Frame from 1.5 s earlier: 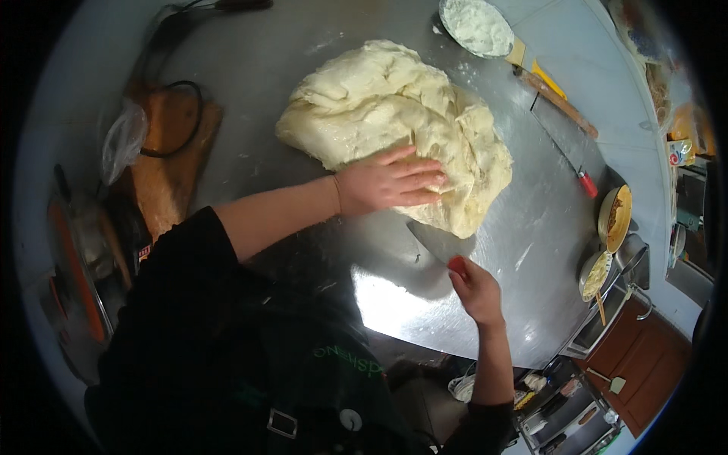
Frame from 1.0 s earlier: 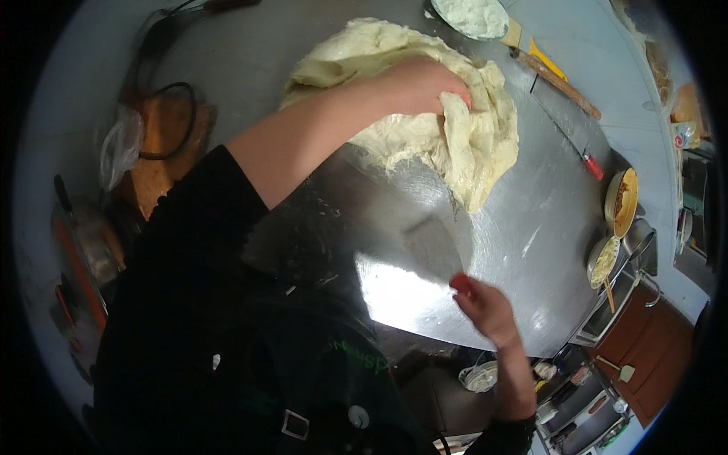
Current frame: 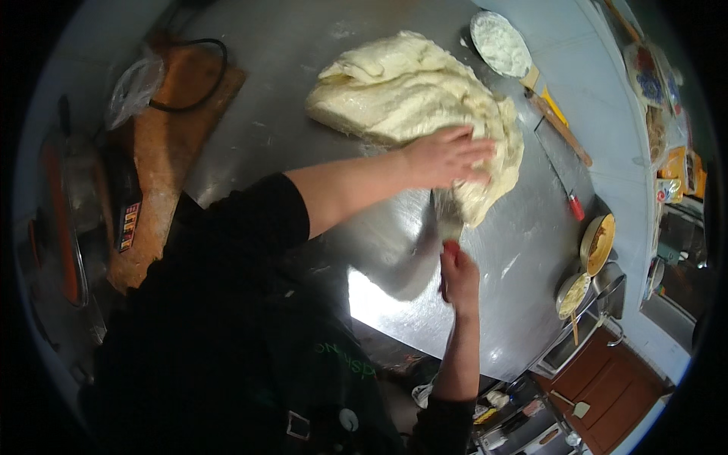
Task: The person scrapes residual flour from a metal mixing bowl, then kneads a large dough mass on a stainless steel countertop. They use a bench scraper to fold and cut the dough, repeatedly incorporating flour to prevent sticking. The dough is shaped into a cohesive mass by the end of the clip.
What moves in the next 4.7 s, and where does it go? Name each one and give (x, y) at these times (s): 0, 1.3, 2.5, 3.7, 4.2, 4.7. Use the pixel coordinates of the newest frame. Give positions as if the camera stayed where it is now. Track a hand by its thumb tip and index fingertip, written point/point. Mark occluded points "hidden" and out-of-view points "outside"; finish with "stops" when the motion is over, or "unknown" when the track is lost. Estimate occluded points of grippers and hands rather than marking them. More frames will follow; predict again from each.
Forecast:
large dough mass: (423, 108) (422, 110) (446, 124) (451, 167) (484, 132) (445, 167)
metal scraper with red and yellow handle: (449, 233) (348, 183) (503, 250) stops
left hand: (452, 184)/(489, 174) (243, 145)/(249, 120) (408, 86)/(402, 96) (495, 127)/(492, 95) (445, 106)/(450, 96) (434, 104)/(447, 84)
right hand: (445, 259)/(443, 261) (349, 207)/(351, 206) (473, 196)/(454, 162) (508, 233)/(489, 216) (504, 177)/(520, 134) (402, 265)/(395, 232)

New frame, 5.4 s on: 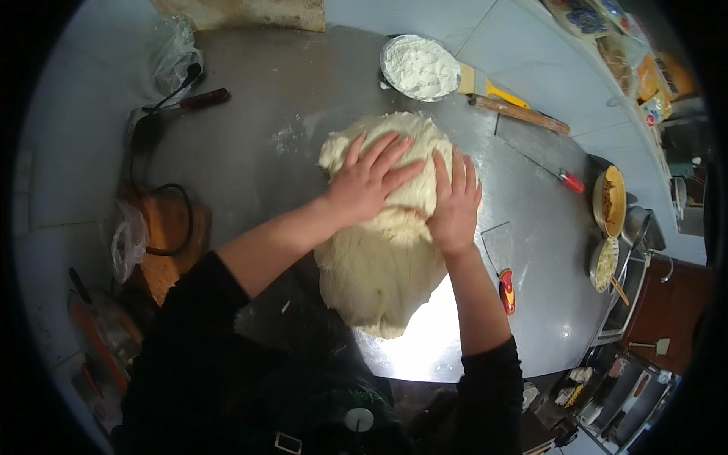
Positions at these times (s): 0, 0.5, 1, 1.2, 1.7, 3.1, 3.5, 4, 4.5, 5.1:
large dough mass: (392, 222) (396, 219) (386, 201) (392, 203) (390, 196) (383, 231) (379, 241) (377, 263) (384, 250) (385, 267)
metal scraper with red and yellow handle: (503, 267) (503, 267) (503, 267) (503, 267) (503, 267) (508, 261) (514, 202) (376, 196) (531, 249) (322, 196)
left hand: (403, 209)/(419, 171) (392, 218)/(387, 208) (377, 212)/(371, 207) (377, 218)/(372, 212) (368, 222)/(369, 211) (443, 137)/(428, 127) (411, 257)/(414, 230) (399, 318)/(402, 287) (424, 182)/(407, 165) (412, 298)/(416, 247)
right hand: (425, 205)/(432, 162) (399, 196)/(408, 207) (396, 201)/(401, 206) (398, 255)/(401, 240) (342, 387)/(340, 367) (504, 298)/(514, 282) (527, 222)/(526, 222) (428, 215)/(410, 195) (544, 265)/(539, 261) (367, 202)/(358, 189)

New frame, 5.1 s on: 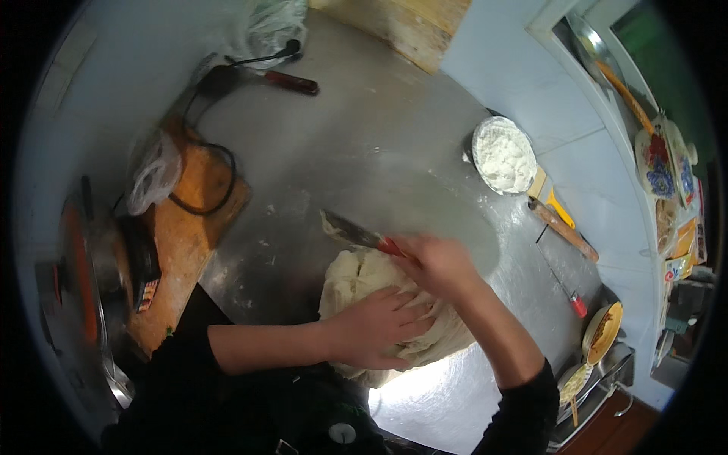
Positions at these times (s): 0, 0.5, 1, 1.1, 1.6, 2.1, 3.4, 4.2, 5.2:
large dough mass: (387, 313) (400, 289) (392, 296) (387, 302) (387, 302) (387, 302) (387, 302) (380, 350) (368, 355)
metal scraper with red and yellow handle: (370, 239) (468, 384) (503, 388) (498, 382) (477, 370) (500, 387) (511, 368) hidden (503, 370)
left hand: (410, 363)/(432, 321) (358, 365)/(379, 337) (485, 308)/(493, 268) (481, 334)/(505, 305) (435, 347)/(451, 342) (409, 342)/(437, 315) (396, 341)/(406, 300) (362, 348)/(373, 327) (376, 402)/(398, 378)
right hand: (406, 261)/(403, 245) (490, 407)/(485, 395) (493, 417)/(494, 400) (487, 412)/(489, 394) (471, 407)/(476, 387) (500, 405)/(497, 398) (513, 385)/(512, 377) (492, 155)/(516, 135) (449, 293)/(448, 283)

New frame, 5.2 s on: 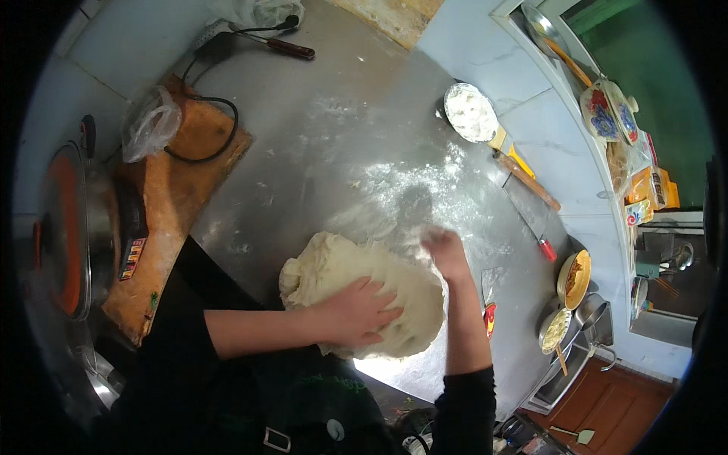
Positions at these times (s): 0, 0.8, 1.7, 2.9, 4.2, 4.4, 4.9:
large dough mass: (364, 296) (364, 292) (428, 203) (437, 170) (428, 175) stops
metal scraper with red and yellow handle: (490, 303) (490, 303) (495, 300) hidden (392, 256) (417, 300) (404, 277)
left hand: (381, 335)/(399, 308) (299, 306)/(282, 258) (371, 236)/(372, 180) (428, 170)/(440, 177) (464, 203)/(477, 198) (413, 212)/(425, 206) (335, 235)/(350, 224)
right hand: (435, 228)/(433, 220) (425, 343)/(431, 315) (471, 321)/(499, 307) (509, 255)/(490, 231) (404, 277)/(405, 255) (432, 328)/(435, 306) (412, 305)/(420, 287)

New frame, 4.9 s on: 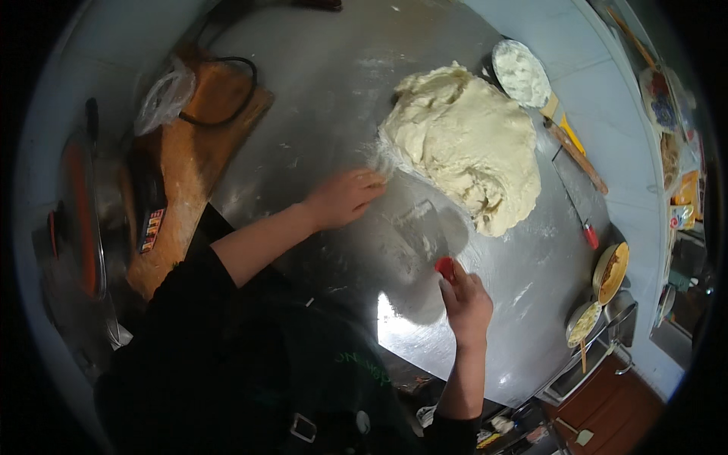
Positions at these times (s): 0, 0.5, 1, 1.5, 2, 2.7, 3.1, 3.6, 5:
large dough mass: (466, 146) (466, 146) (468, 141) (480, 148) (480, 148) (468, 151) (461, 149) (461, 149) (437, 245)
metal scraper with red and yellow handle: (438, 253) (478, 240) (511, 264) (499, 245) (510, 256) (506, 297) (501, 301) stops
left hand: (364, 200)/(382, 189) (466, 152)/(484, 149) (455, 198)/(480, 168) (472, 254)/(504, 230) (471, 264)/(507, 235) (410, 212)/(441, 175) (347, 183)/(342, 142) (366, 157)/(374, 137) (363, 203)/(363, 181)
right hand: (444, 283)/(455, 264) (472, 288)/(497, 265) (510, 305)/(525, 285) (490, 283)/(509, 262) (496, 292)/(517, 275) (493, 321)/(504, 316) (461, 304)/(490, 294) (380, 228)/(395, 199) (486, 317)/(483, 290)

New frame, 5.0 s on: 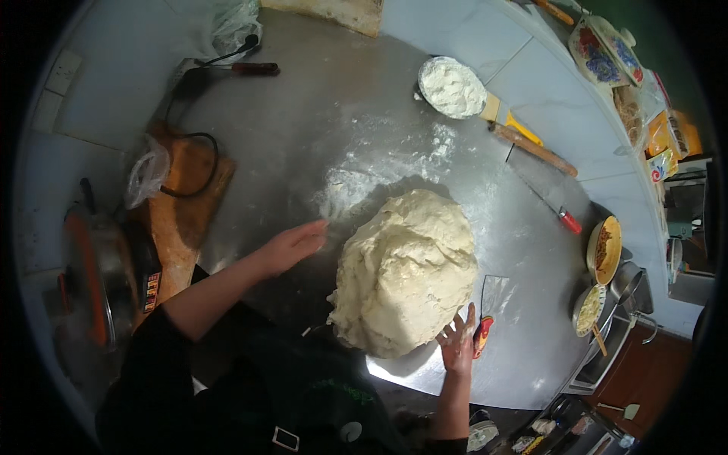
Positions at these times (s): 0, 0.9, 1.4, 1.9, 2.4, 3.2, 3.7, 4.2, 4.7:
large dough mass: (405, 273) (390, 232) (391, 225) (389, 226) (386, 220) (379, 252) (373, 243) (373, 252) (369, 256)
left hand: (322, 247)/(324, 227) (366, 228)/(383, 190) (373, 271)/(387, 233) (357, 295)/(372, 260) (402, 184)/(409, 122) (395, 234)/(399, 197) (354, 259)/(376, 227) (319, 307)/(361, 226) (340, 281)/(353, 264)
right hand: (470, 332)/(467, 307) (387, 281)/(420, 232) (348, 310)/(386, 255) (356, 310)/(382, 266) (418, 205)/(458, 162) (414, 330)/(408, 295) (381, 278)/(414, 217) (417, 328)/(425, 258) (381, 289)/(382, 270)

